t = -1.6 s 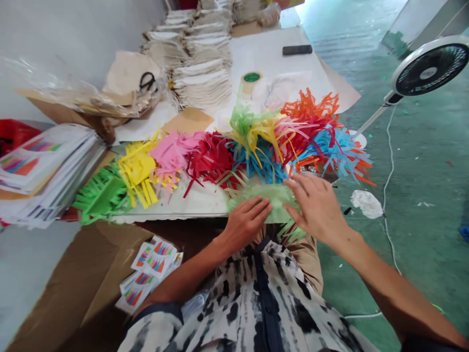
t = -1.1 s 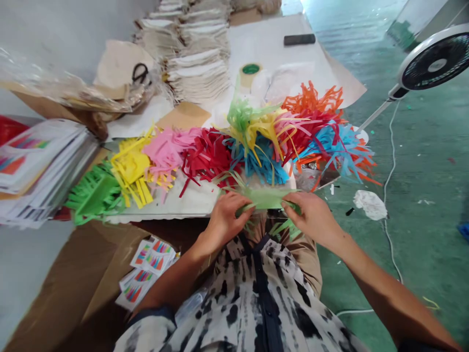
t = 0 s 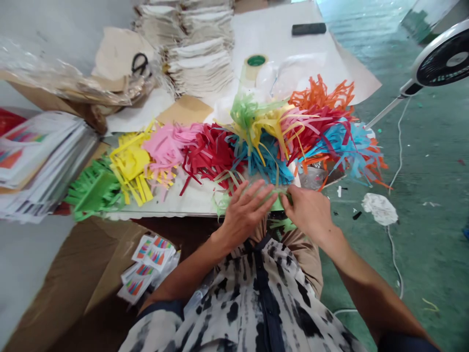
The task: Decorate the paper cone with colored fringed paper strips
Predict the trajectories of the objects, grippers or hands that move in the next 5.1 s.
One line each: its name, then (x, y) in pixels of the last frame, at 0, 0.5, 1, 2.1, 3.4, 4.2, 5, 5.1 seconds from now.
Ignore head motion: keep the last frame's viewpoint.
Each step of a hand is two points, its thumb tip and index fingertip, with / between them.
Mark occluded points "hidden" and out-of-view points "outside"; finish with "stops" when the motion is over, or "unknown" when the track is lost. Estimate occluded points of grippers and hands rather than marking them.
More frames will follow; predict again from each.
light green fringed paper tassel: (270, 201) (277, 202) (267, 204) (270, 201) (266, 206) (266, 204) (276, 208) (276, 208)
left hand: (262, 206)/(277, 198) (277, 227)/(283, 208) (240, 214)/(246, 211) (266, 228)/(272, 213) (254, 213)/(254, 211) (252, 200)/(243, 205) (262, 217)/(273, 212) (266, 211)/(274, 207)
right hand: (284, 194)/(290, 199) (312, 192)/(306, 183) (295, 216)/(290, 201) (284, 221)/(277, 206) (285, 214)/(279, 211) (284, 205)/(288, 203) (292, 221)/(283, 214) (288, 218)/(282, 212)

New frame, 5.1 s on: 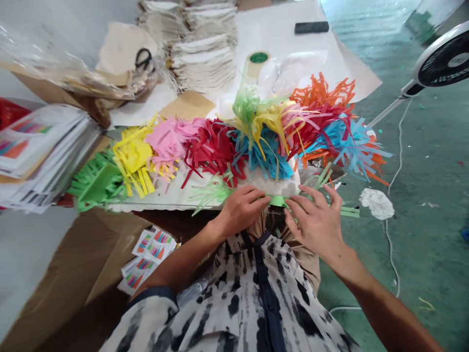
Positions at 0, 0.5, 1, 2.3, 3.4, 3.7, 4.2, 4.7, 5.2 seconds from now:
light green fringed paper tassel: (276, 200) (270, 197) (267, 198) (272, 199) (271, 198) (268, 201) (267, 208) (262, 241) (273, 230)
left hand: (266, 204)/(274, 200) (261, 199)/(261, 200) (253, 196)/(250, 196) (263, 201)/(267, 202) (252, 194)/(262, 196) (258, 214)/(266, 205) (257, 219)/(264, 217) (276, 221)/(271, 222) (280, 197)/(274, 199)
right hand: (288, 210)/(281, 205) (280, 203)/(283, 201) (285, 201)/(287, 203) (286, 211)/(279, 205) (292, 200)/(291, 196) (278, 211)/(271, 205) (274, 215)/(267, 211) (285, 207)/(276, 206) (281, 188)/(274, 193)

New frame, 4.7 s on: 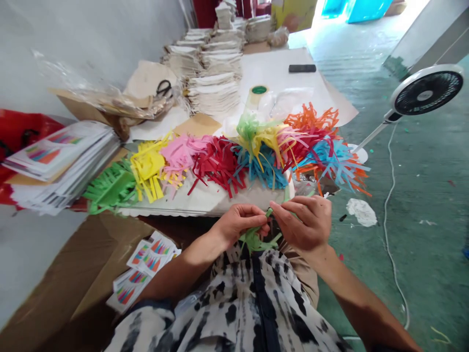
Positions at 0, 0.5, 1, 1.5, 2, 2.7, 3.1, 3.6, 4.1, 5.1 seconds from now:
light green fringed paper tassel: (258, 238) (266, 225) (260, 220) (250, 217) (232, 211) (223, 214) (234, 215) (244, 225) (244, 225) (246, 238)
left hand: (269, 219)/(266, 223) (272, 199)/(269, 201) (279, 199)/(271, 198) (245, 191)/(243, 191) (228, 181)/(227, 183) (213, 185)/(215, 185) (233, 190)/(233, 189) (253, 209)/(250, 210) (254, 210)/(250, 212) (255, 215)/(255, 220)
right hand: (278, 210)/(270, 207) (274, 192)/(268, 197) (299, 197)/(292, 186) (345, 196)/(347, 197) (272, 108)/(272, 109) (257, 110)/(260, 111) (253, 145)/(255, 144) (259, 197)/(261, 204) (257, 202)/(261, 207) (269, 200)/(268, 200)

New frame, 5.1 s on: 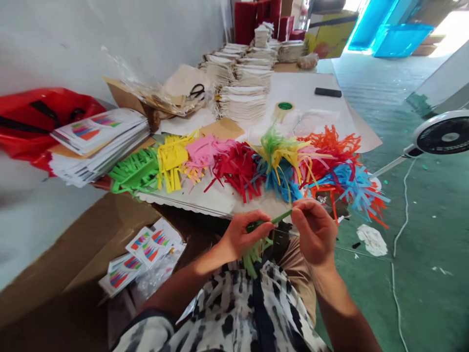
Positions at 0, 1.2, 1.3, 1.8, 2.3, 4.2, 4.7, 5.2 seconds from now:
light green fringed paper tassel: (256, 244) (257, 143) stops
thin white ribbon: hidden (156, 302) (157, 306) (163, 309) (166, 304) hidden hidden outside
left hand: (274, 224)/(271, 229) (156, 304)/(159, 303) (157, 305)/(161, 308) (156, 311)/(162, 310) (157, 310)/(153, 293) (349, 285)/(332, 281) unknown

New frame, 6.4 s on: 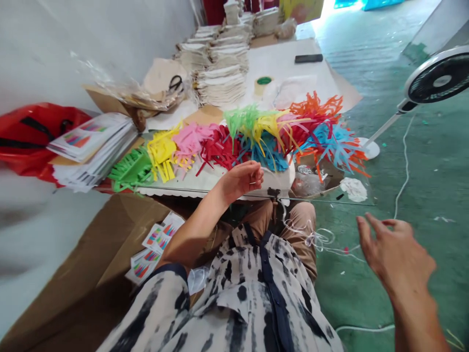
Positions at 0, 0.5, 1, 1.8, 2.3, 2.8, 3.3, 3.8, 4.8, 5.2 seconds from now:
thin white ribbon: (308, 235) (339, 235) (371, 250) (351, 238) (326, 223) (326, 224) (327, 222) (310, 216) stops
left hand: (264, 170)/(259, 180) (346, 228)/(350, 200) unknown
right hand: (356, 221)/(361, 218) (392, 200)/(342, 202) outside/(450, 223) (405, 245)/(391, 255) (332, 224)/(317, 231) (339, 231)/(330, 233) (337, 212)/(321, 220) (320, 200)/(304, 215) (317, 158)/(311, 158) (310, 159)/(308, 155)

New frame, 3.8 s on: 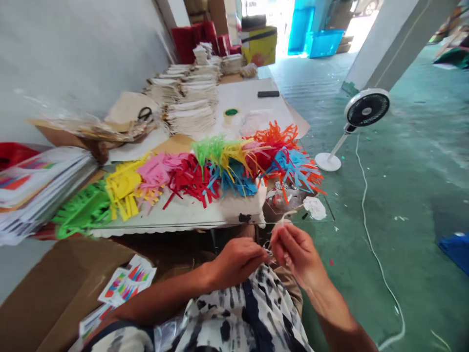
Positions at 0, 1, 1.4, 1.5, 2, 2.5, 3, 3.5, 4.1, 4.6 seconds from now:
thin white ribbon: (274, 244) (283, 239) (283, 241) (284, 241) (289, 238) (290, 243) (275, 233) (270, 227) (268, 223) (266, 224)
orange fringed paper tassel: hidden (311, 180) (311, 178) (311, 179) (305, 165) (282, 210) (254, 208) (244, 208) (244, 206) (241, 208)
left hand: (265, 260)/(262, 268) (273, 169)/(271, 166) (280, 169)/(281, 172) (279, 167)/(279, 170) (277, 181)/(283, 181) (274, 167)/(281, 168) (264, 183)/(265, 183) (259, 183)/(259, 184) (257, 186)/(258, 185) (253, 190)/(253, 186)
right hand: (278, 230)/(268, 245) (282, 181)/(278, 181) (278, 182)/(276, 178) (279, 183)/(274, 180) (322, 141)/(316, 143) (298, 186)/(293, 194) (267, 183)/(263, 185) (262, 181)/(264, 184) (258, 180)/(260, 181) (253, 183)/(256, 185)

